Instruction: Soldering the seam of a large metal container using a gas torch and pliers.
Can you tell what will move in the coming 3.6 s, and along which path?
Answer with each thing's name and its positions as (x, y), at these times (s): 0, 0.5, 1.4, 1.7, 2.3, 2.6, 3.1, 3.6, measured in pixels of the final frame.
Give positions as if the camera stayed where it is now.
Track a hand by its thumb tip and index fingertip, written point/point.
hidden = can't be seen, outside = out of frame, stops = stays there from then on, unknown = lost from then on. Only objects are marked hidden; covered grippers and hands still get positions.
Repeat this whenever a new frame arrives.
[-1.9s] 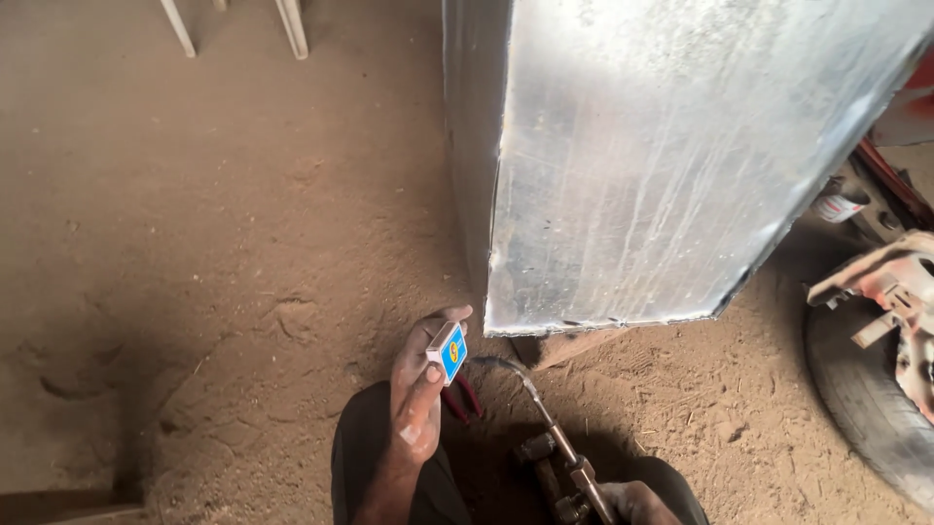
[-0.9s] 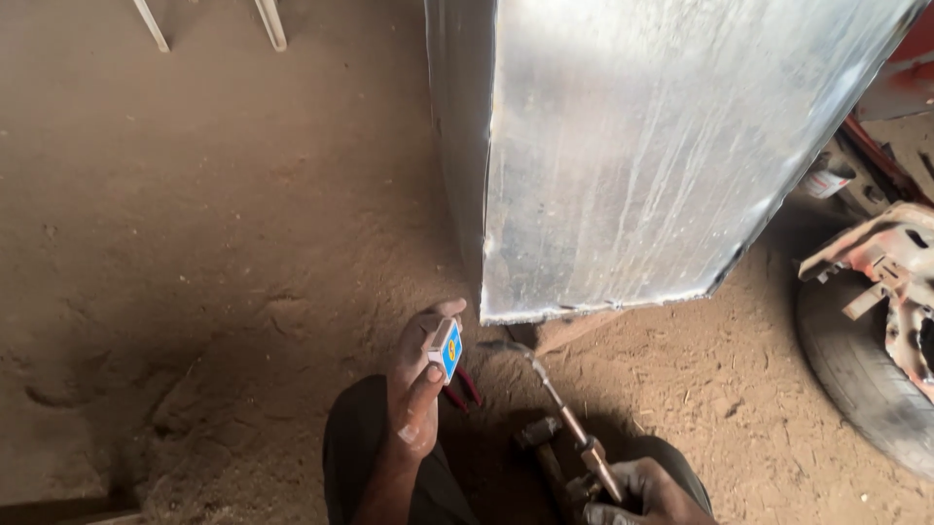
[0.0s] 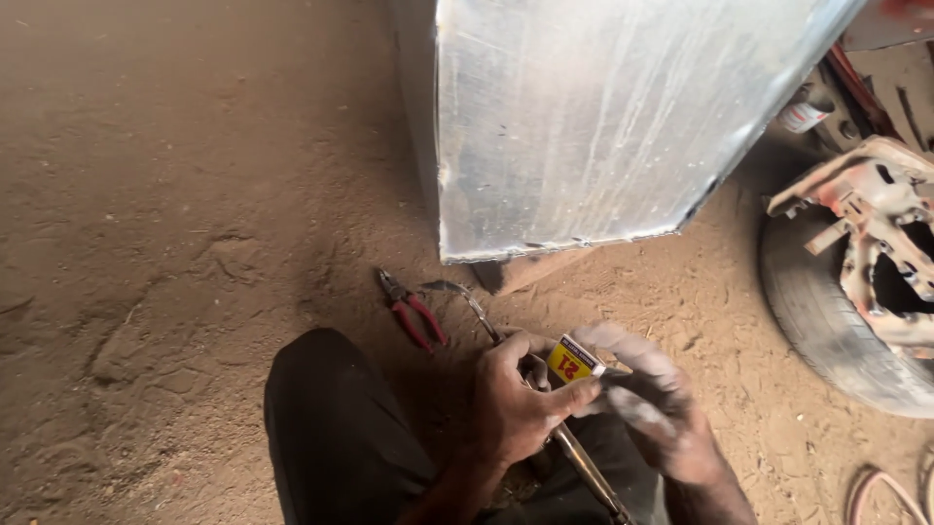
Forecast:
blue and yellow matchbox: (574, 362) (589, 370) (580, 368) (590, 369) (589, 386) (563, 372) (550, 353) (555, 363)
gas torch: (556, 427) (556, 419) (568, 430) (576, 441) (564, 452) (549, 437) (543, 417) (548, 428)
matchstick: hidden hidden hidden hidden (597, 345) (620, 342) (596, 347) (550, 324)
left hand: (594, 383)/(559, 359) (575, 371)/(571, 376) (589, 382)/(588, 397) (594, 393)/(586, 398) (591, 417)/(582, 403) (573, 411)/(554, 401) (555, 373)/(554, 370) (560, 382)/(563, 371)
right hand: (622, 395)/(614, 324) (629, 392)/(608, 354) (595, 375)/(596, 353) (580, 373)/(599, 366) (623, 347)/(615, 344) (655, 322)/(649, 320) (613, 370)/(611, 354) (576, 324)/(568, 308)

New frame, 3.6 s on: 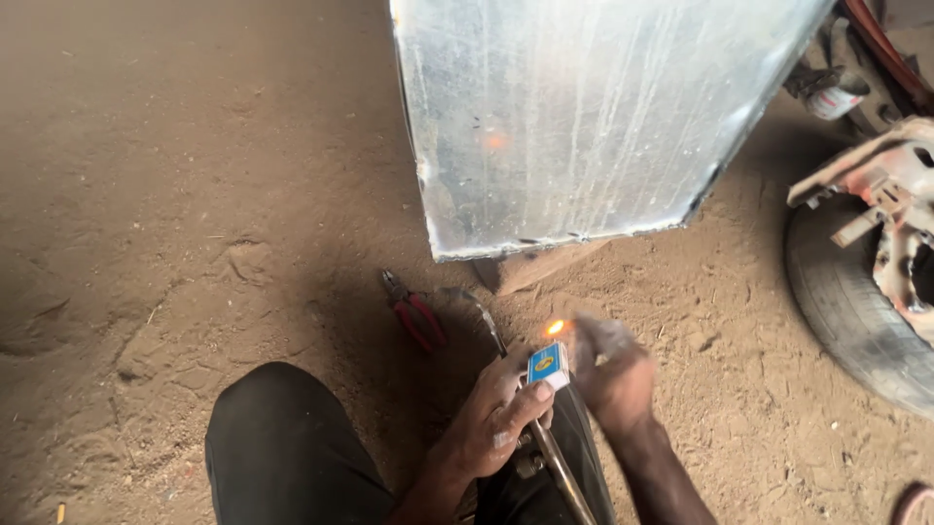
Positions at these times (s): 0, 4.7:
red-handled pliers: (410, 308) (466, 254)
left hand: (546, 383)/(559, 373) (429, 335)/(487, 284)

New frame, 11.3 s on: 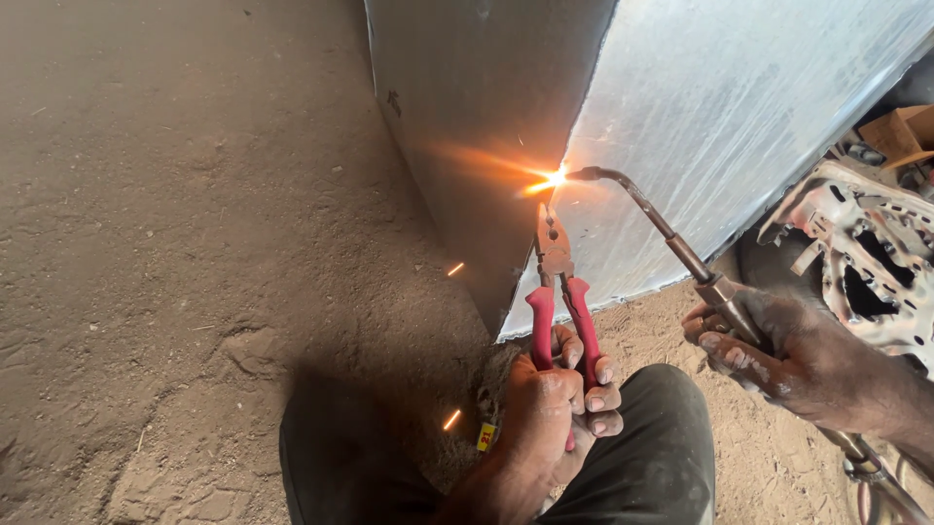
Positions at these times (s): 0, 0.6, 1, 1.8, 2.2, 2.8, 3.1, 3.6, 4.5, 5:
gas torch: (715, 292) (713, 294) (713, 294) (708, 294) (704, 294) (699, 294) stops
right hand: (704, 344)/(699, 336) (700, 345)/(697, 337) (701, 344)/(695, 335) (699, 345)/(692, 333) (698, 344)/(691, 334) (693, 343)/(686, 335) stops

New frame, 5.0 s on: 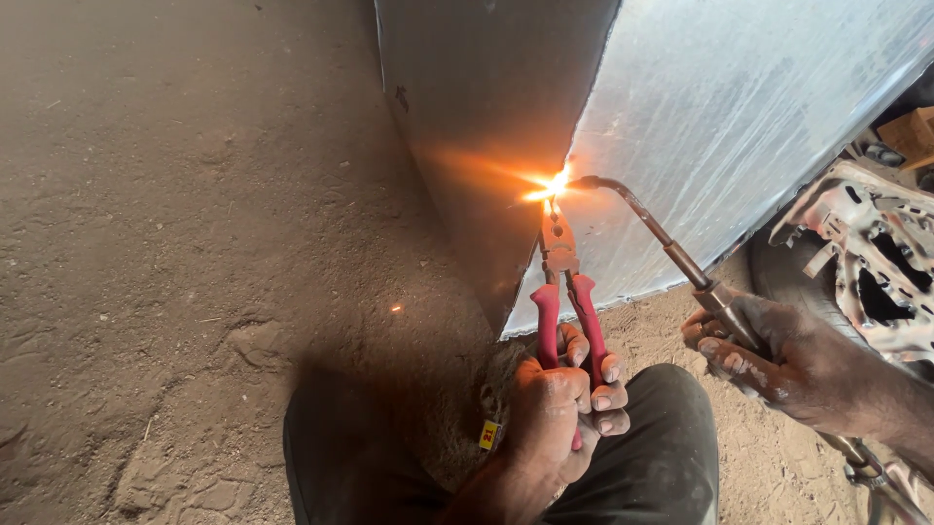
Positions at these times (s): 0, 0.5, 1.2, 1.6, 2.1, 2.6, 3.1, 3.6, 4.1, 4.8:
left hand: (586, 405)/(576, 352) (587, 404)/(576, 352) (587, 400)/(573, 352) (591, 392)/(572, 351) (590, 383)/(570, 350) (589, 389)/(572, 349) stops

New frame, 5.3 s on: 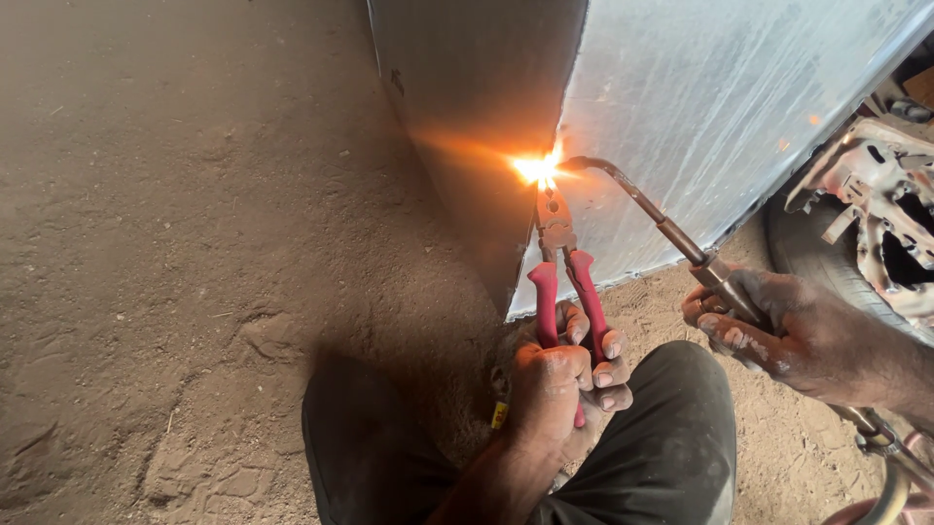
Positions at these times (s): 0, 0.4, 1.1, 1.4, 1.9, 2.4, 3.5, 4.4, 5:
gas torch: (711, 273) (711, 272) (713, 270) (715, 266) (714, 270) (717, 270) (741, 274) (728, 279) (722, 277)
left hand: (590, 380)/(576, 331) (591, 381)/(575, 331) (592, 378)/(577, 330) (591, 378)/(576, 332) (591, 380)/(577, 330) (594, 382)/(577, 331) (583, 382)/(581, 336) (567, 391)/(566, 342) (570, 388)/(566, 343)
right hand: (703, 326)/(699, 312) (702, 327)/(703, 310) (706, 326)/(703, 312) (706, 324)/(704, 308) (710, 327)/(702, 309) (709, 328)/(705, 309) (731, 337)/(722, 311) (719, 336)/(713, 321) (716, 334)/(709, 320)

